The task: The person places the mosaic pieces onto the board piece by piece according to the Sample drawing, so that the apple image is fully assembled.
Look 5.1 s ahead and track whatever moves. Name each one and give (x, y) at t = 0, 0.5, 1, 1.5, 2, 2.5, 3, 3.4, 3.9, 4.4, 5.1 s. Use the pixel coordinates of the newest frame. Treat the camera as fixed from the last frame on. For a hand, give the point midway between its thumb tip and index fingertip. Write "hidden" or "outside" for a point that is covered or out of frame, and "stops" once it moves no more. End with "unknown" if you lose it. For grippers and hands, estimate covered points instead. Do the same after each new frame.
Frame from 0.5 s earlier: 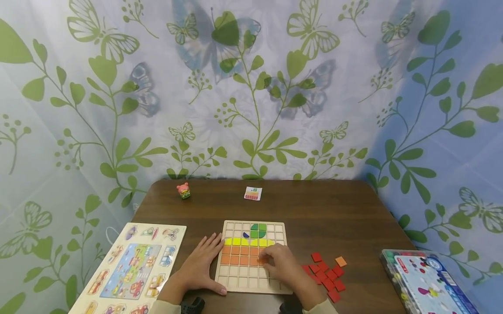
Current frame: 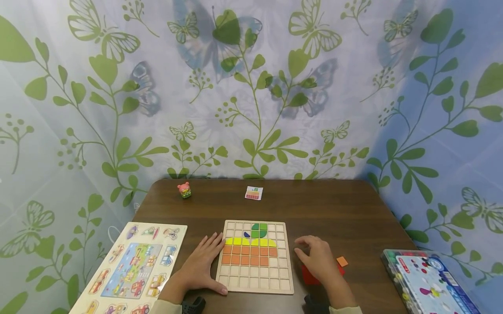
orange square tile: (342, 261) (341, 259) (338, 258) (308, 252) (274, 258) stops
red square tile: (317, 257) (317, 257) (317, 257) (317, 257) (317, 257) (317, 257) (317, 257) (317, 257) (315, 256) (297, 254) (233, 267)
right hand: (299, 249) (339, 257) (340, 259) (311, 253) (276, 262) (275, 266) (307, 251) (320, 258) (317, 258) (297, 256) (233, 271)

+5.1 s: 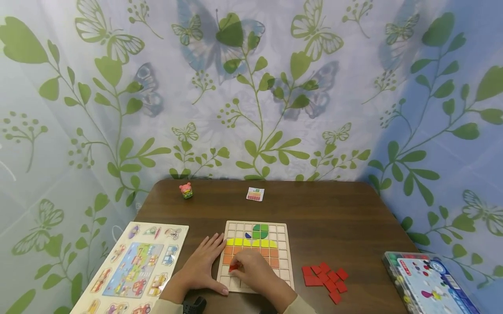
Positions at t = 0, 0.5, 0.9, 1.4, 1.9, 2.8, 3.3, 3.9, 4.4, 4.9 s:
red square tile: (307, 271) (307, 271) (307, 271) (306, 271) (305, 266) (271, 260) (234, 269) stops
right hand: (234, 271) (229, 275) (260, 262) (306, 263) (306, 266) (271, 263) (234, 272) (237, 274) (272, 260) (308, 276)

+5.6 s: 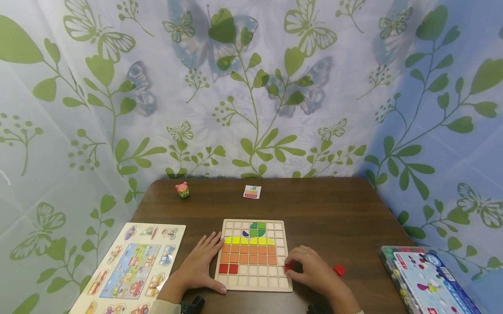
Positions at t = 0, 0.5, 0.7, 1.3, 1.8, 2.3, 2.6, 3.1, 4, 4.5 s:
red square tile: (288, 269) (253, 265) (244, 268) stops
red square tile: (322, 264) (322, 264) (322, 264) (322, 264) (322, 263) (322, 262) (322, 262) (319, 258) (257, 265) (253, 270)
right hand: (290, 271) (253, 270) (245, 272) (251, 271) (298, 254) (320, 262) (325, 265) (322, 262) (261, 269) (257, 273)

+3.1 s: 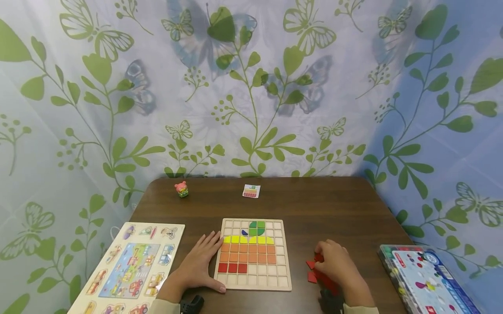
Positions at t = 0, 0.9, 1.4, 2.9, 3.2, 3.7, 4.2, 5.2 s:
red square tile: (318, 257) (256, 265) (252, 269) stops
red square tile: (338, 269) (338, 269) (338, 269) (337, 268) (335, 266) (319, 254) (273, 258) (262, 269)
right hand: (321, 261) (260, 268) (257, 273) (338, 271) (337, 270) (321, 256) (275, 260) (274, 270)

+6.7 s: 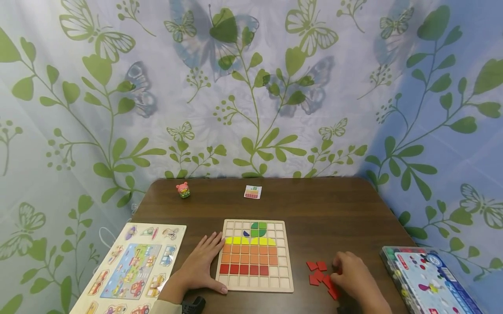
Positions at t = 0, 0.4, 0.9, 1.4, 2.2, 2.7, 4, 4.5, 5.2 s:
red square tile: (324, 269) (314, 262) (275, 269) stops
red rounded corner tile: (311, 265) (311, 265) (311, 265) (311, 265) (310, 264) (304, 261) (225, 279) stops
right hand: (338, 274) (317, 264) (277, 272) (276, 274) (314, 265) (307, 263) (223, 283) (225, 281) (222, 285)

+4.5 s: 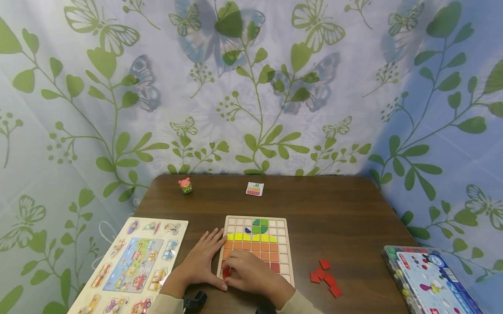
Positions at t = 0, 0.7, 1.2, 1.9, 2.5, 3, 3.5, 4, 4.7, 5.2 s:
red square tile: (325, 264) (325, 264) (325, 264) (324, 264) (324, 263) (325, 259) (304, 254) (244, 272) (234, 276) (234, 276)
right hand: (227, 277) (224, 281) (225, 283) (289, 248) (326, 264) (326, 262) (304, 253) (246, 273) (236, 280) (267, 269)

